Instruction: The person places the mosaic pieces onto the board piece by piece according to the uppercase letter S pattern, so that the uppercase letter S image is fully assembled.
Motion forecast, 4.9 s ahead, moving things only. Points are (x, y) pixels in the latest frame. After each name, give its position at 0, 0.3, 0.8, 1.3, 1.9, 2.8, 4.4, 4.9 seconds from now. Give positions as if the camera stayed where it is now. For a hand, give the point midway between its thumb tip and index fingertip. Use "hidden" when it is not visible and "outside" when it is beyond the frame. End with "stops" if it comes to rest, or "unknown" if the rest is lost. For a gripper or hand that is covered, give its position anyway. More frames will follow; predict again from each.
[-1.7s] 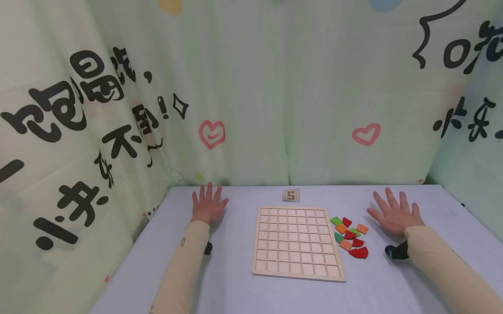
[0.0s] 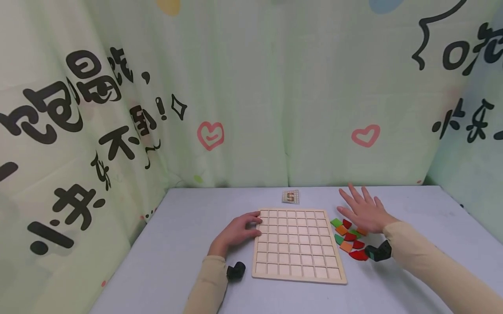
red quarter-circle tile: (347, 223) (347, 223) (347, 223) (347, 223) (346, 219) hidden (314, 214) (303, 219)
right hand: (343, 200) (348, 203) (356, 219) (351, 224) (351, 220) (351, 221) (315, 216) (305, 219)

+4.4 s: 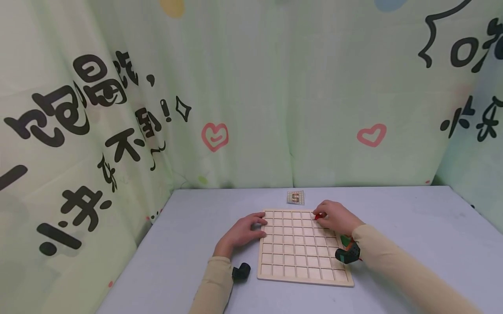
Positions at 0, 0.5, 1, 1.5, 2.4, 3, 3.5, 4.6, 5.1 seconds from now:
red quarter-circle tile: (319, 215) (308, 220) stops
right hand: (320, 217) (310, 220) (310, 221) (310, 222) (314, 220) (357, 222) (373, 230) (369, 230) (368, 227)

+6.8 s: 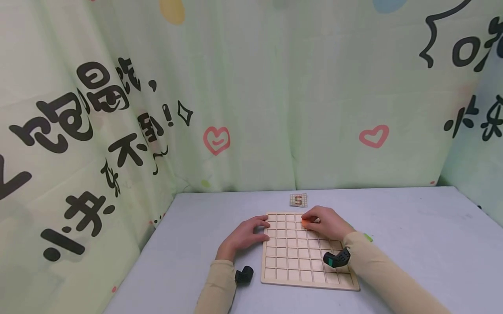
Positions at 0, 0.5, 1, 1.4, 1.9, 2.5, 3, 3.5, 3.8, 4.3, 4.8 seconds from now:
right hand: (308, 220) (303, 223) (303, 224) (303, 223) (308, 219) (352, 226) (365, 239) (363, 237) (364, 233) (363, 233) (358, 236)

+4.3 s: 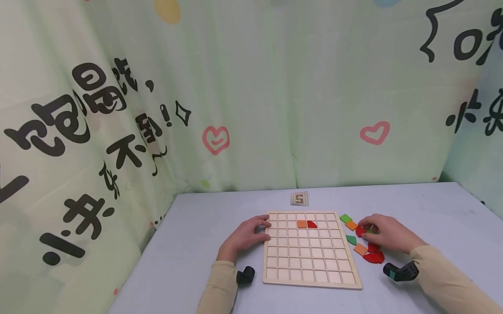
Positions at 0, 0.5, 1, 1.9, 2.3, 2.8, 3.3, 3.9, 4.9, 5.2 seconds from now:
red quarter-circle tile: (360, 230) (357, 233) (357, 234) (317, 222) (298, 222) (291, 221) stops
right hand: (365, 231) (360, 234) (360, 235) (320, 224) (303, 223) (296, 221) stops

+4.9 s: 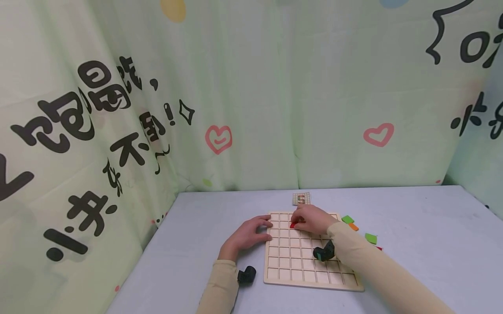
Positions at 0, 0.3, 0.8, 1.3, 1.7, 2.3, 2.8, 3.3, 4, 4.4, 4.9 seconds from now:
light green square tile: (371, 238) (371, 238) (371, 238) (371, 238) (371, 238) (369, 235) (368, 233) (368, 232) (365, 228) (353, 225) (322, 228)
right hand: (298, 224) (299, 222) (323, 216) (356, 220) (368, 230) (369, 234) (369, 233) (369, 232) (365, 228) (353, 225) (323, 227)

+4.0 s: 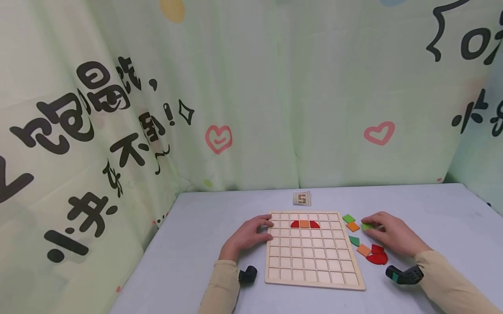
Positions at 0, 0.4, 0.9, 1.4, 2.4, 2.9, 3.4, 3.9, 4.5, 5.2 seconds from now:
light green square tile: (366, 227) (353, 224) (323, 227) (300, 230) (294, 232) stops
right hand: (366, 227) (354, 224) (324, 227) (303, 230) (298, 230) (299, 230) (331, 225) (359, 236) (356, 240) (358, 236)

